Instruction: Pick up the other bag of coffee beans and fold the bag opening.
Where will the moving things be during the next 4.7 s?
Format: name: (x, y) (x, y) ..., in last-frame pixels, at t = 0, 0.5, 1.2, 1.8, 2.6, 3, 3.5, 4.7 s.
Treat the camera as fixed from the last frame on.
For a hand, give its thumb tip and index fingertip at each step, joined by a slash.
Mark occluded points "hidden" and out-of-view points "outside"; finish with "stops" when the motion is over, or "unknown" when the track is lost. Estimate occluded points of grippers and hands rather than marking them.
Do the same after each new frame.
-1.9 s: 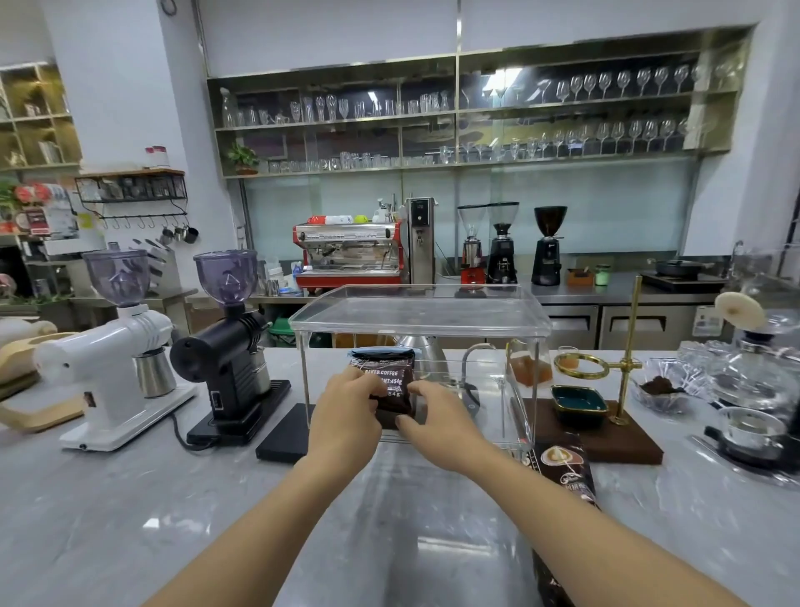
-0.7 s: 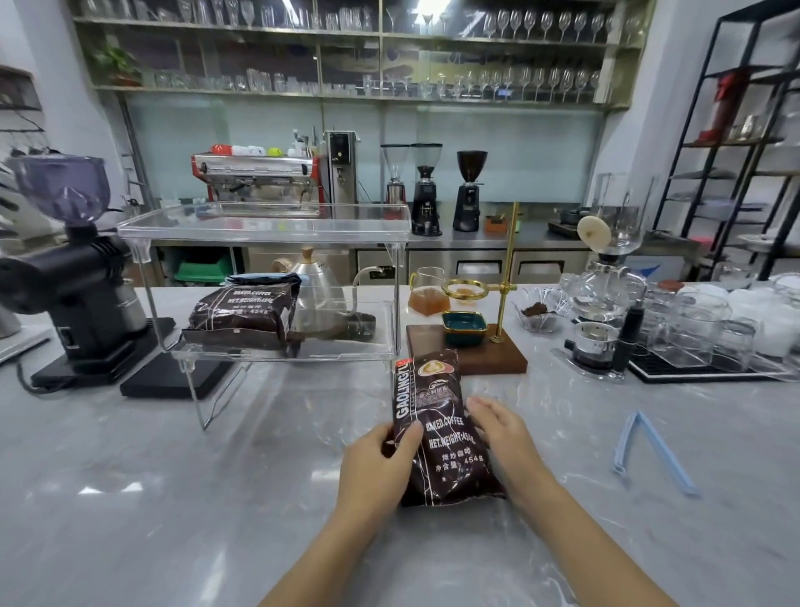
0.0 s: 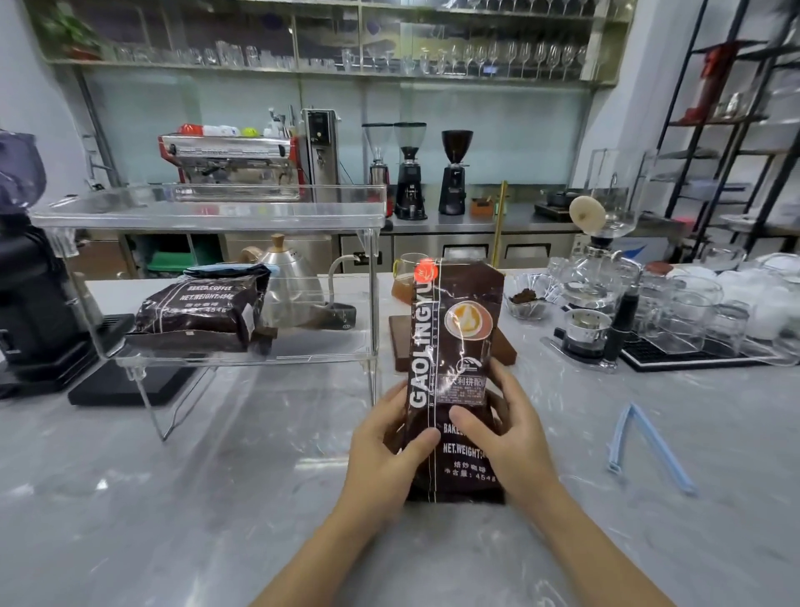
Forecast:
brown coffee bean bag: (450, 382) (431, 385) (438, 389) (442, 380) (453, 390) (440, 397) (452, 408) (437, 503)
left hand: (434, 433)/(430, 388) (429, 425)/(423, 396) (434, 432)/(428, 404) (444, 440)/(428, 396) (444, 437)/(427, 401) (429, 420)/(426, 407) (440, 434)/(431, 401) (415, 441)/(414, 432)
right hand: (451, 416)/(476, 360) (439, 430)/(474, 361) (445, 419)/(470, 385) (471, 410)/(470, 383) (445, 419)/(463, 392) (485, 399)/(463, 389) (479, 407)/(465, 383) (438, 430)/(429, 441)

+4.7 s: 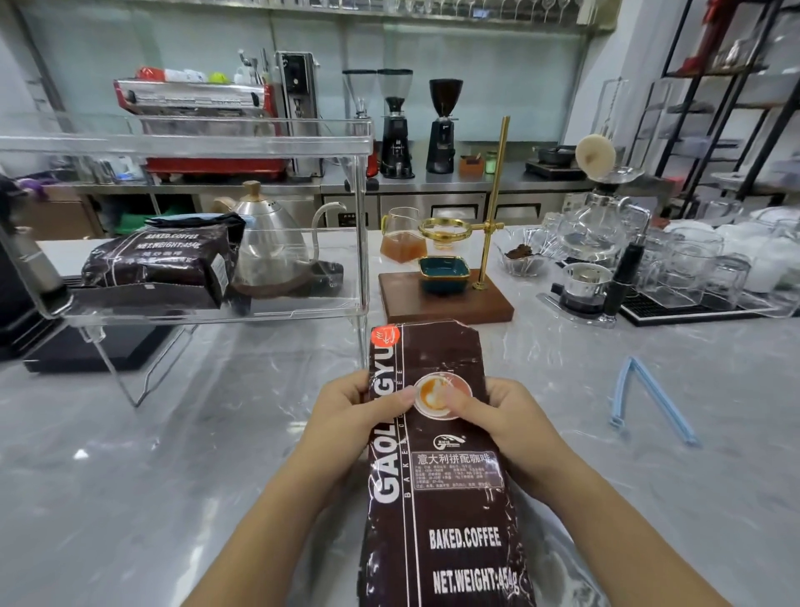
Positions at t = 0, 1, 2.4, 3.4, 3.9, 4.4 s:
brown coffee bean bag: (438, 463) (442, 481) (433, 467) (436, 502) (439, 517) (437, 510)
left hand: (414, 400)/(411, 391) (396, 404)/(416, 388) (381, 395)/(403, 376) (411, 411)/(409, 407) (430, 410)/(425, 419) (425, 406)/(415, 415)
right hand: (439, 388)/(428, 400) (448, 398)/(433, 390) (461, 390)/(437, 375) (434, 407)/(429, 396) (428, 414)/(434, 421) (426, 406)/(447, 417)

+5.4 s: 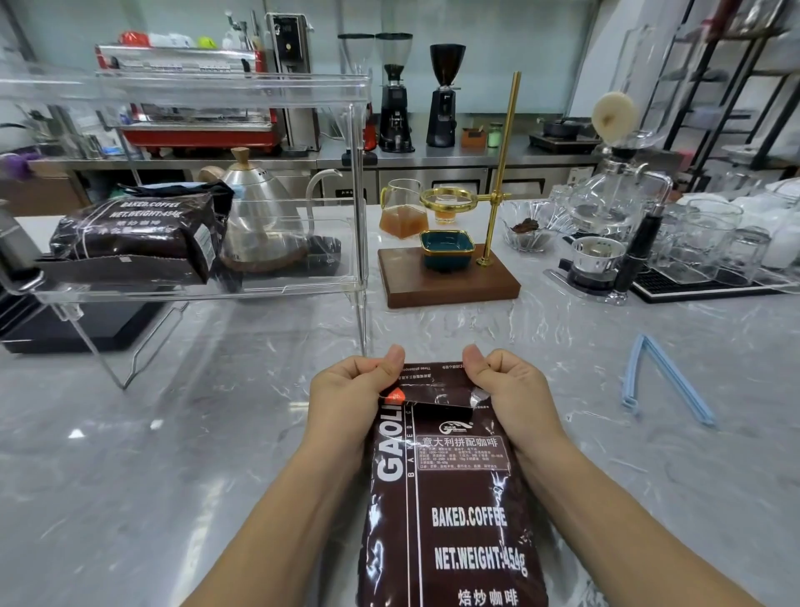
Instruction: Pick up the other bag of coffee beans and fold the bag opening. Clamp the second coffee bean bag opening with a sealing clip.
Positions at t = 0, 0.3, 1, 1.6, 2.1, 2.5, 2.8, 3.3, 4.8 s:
light blue sealing clip: (660, 375) (660, 375) (660, 375) (656, 366) (574, 354) (548, 367) (550, 375) (566, 387) (550, 348)
left hand: (409, 351)/(394, 376) (419, 377)/(420, 384) stops
right hand: (459, 342)/(485, 385) (463, 343)/(484, 382) (490, 333)/(474, 373) (569, 376)/(589, 372) (559, 384)/(538, 339) (524, 377)/(527, 329) (515, 381)/(507, 347) (509, 378)/(509, 369) (590, 310)/(583, 324)

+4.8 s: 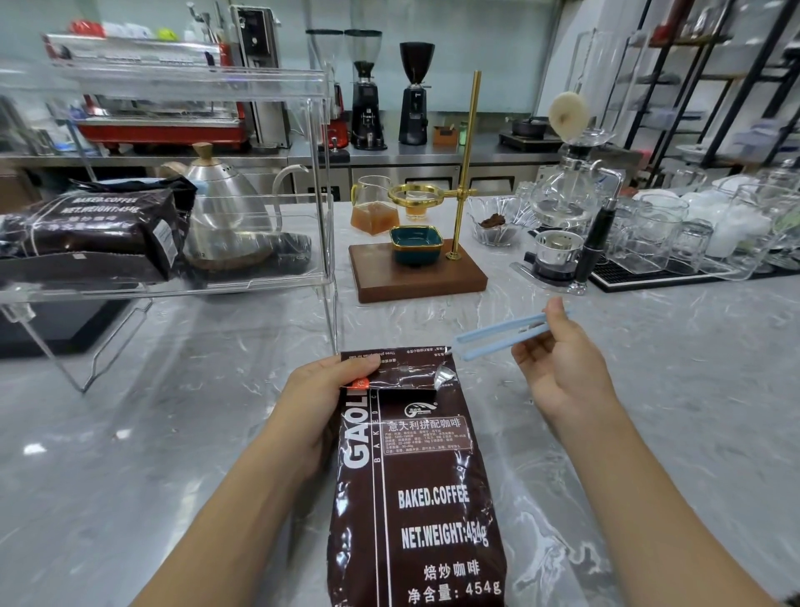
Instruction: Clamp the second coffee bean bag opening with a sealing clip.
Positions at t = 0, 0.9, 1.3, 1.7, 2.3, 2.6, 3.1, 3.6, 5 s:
light blue sealing clip: (510, 334) (509, 320) (507, 321) (500, 324) (467, 325) (455, 329) (415, 336) (399, 340) (390, 346)
left hand: (384, 365)/(388, 372) (383, 366)/(387, 374) (382, 365)/(388, 371) (381, 365)/(385, 371) (375, 357)/(381, 365) (368, 344)/(376, 362) (369, 336)/(381, 361) (343, 319)/(380, 359) (384, 381)/(369, 363)
right hand: (548, 298)/(542, 311) (555, 284)/(547, 286) (561, 283)/(555, 283) (555, 285)/(540, 285) (519, 301)/(505, 294) (503, 312)/(489, 307) (470, 324)/(453, 320) (457, 331)/(435, 325) (447, 341)/(432, 340)

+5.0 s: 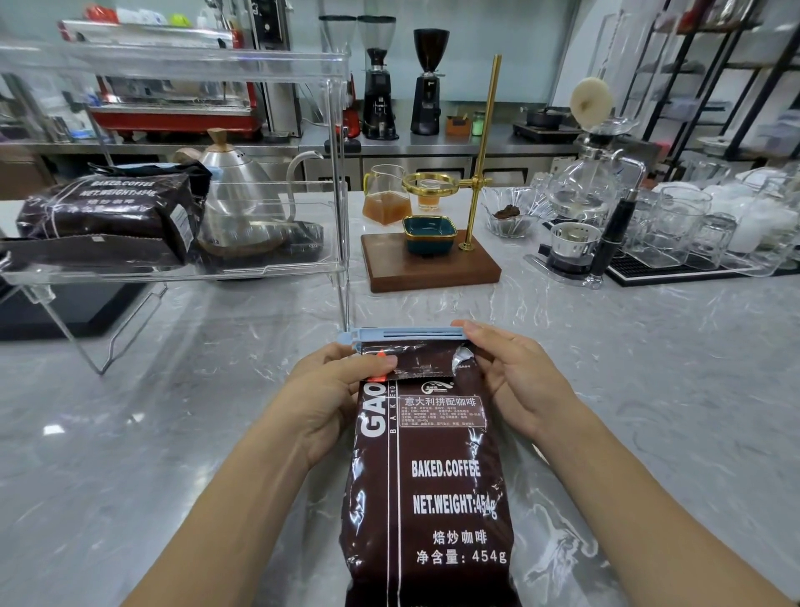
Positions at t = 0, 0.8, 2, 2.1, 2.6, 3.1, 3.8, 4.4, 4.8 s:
left hand: (397, 370)/(382, 352) (396, 370)/(385, 351) (396, 349)/(386, 352) (390, 333)/(389, 350) (377, 322)/(374, 345) (377, 331)/(381, 345) (369, 323)/(378, 341) (370, 325)/(375, 345) (363, 320)/(376, 341)

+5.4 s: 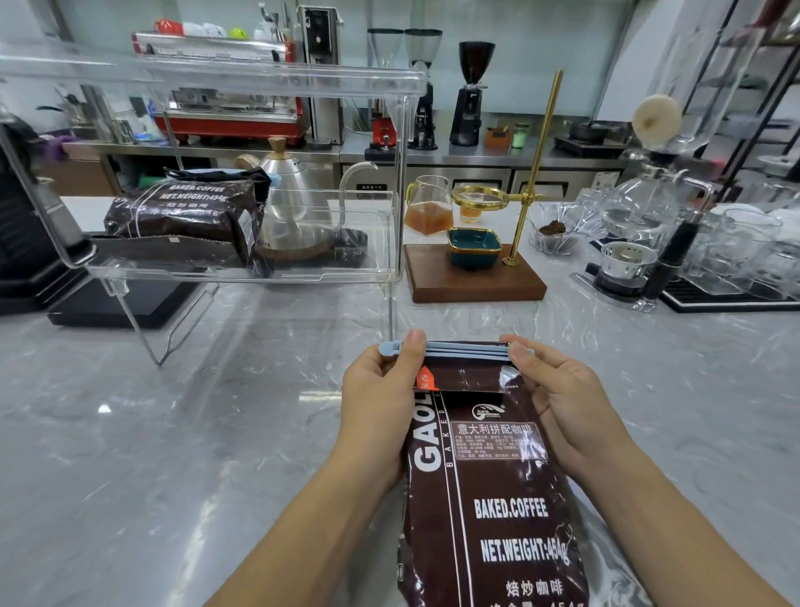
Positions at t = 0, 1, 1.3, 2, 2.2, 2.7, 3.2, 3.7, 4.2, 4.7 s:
brown coffee bean bag: (482, 471) (494, 471) (501, 472) (503, 474) (515, 467) (512, 468) (506, 469) (505, 467) (503, 469) (488, 464)
light blue sealing clip: (452, 350) (453, 359) (456, 359) (459, 359) (470, 354) (470, 352) (479, 345) (481, 346) (482, 336) (480, 332)
left hand: (426, 333)/(432, 354) (430, 345)/(435, 364) (431, 346)/(433, 363) (434, 346)/(421, 370) (442, 345)/(440, 361) (407, 331)/(442, 350) (410, 322)/(450, 344) (447, 366)/(447, 351) (450, 357)/(448, 361) (440, 347)/(433, 357)
right hand: (511, 349)/(493, 340) (508, 346)/(497, 338) (512, 344)/(499, 336) (516, 345)/(499, 335) (519, 343)/(503, 335) (523, 339)/(509, 332) (514, 340)/(492, 338) (512, 339)/(492, 348) (520, 329)/(492, 345) (534, 330)/(501, 341)

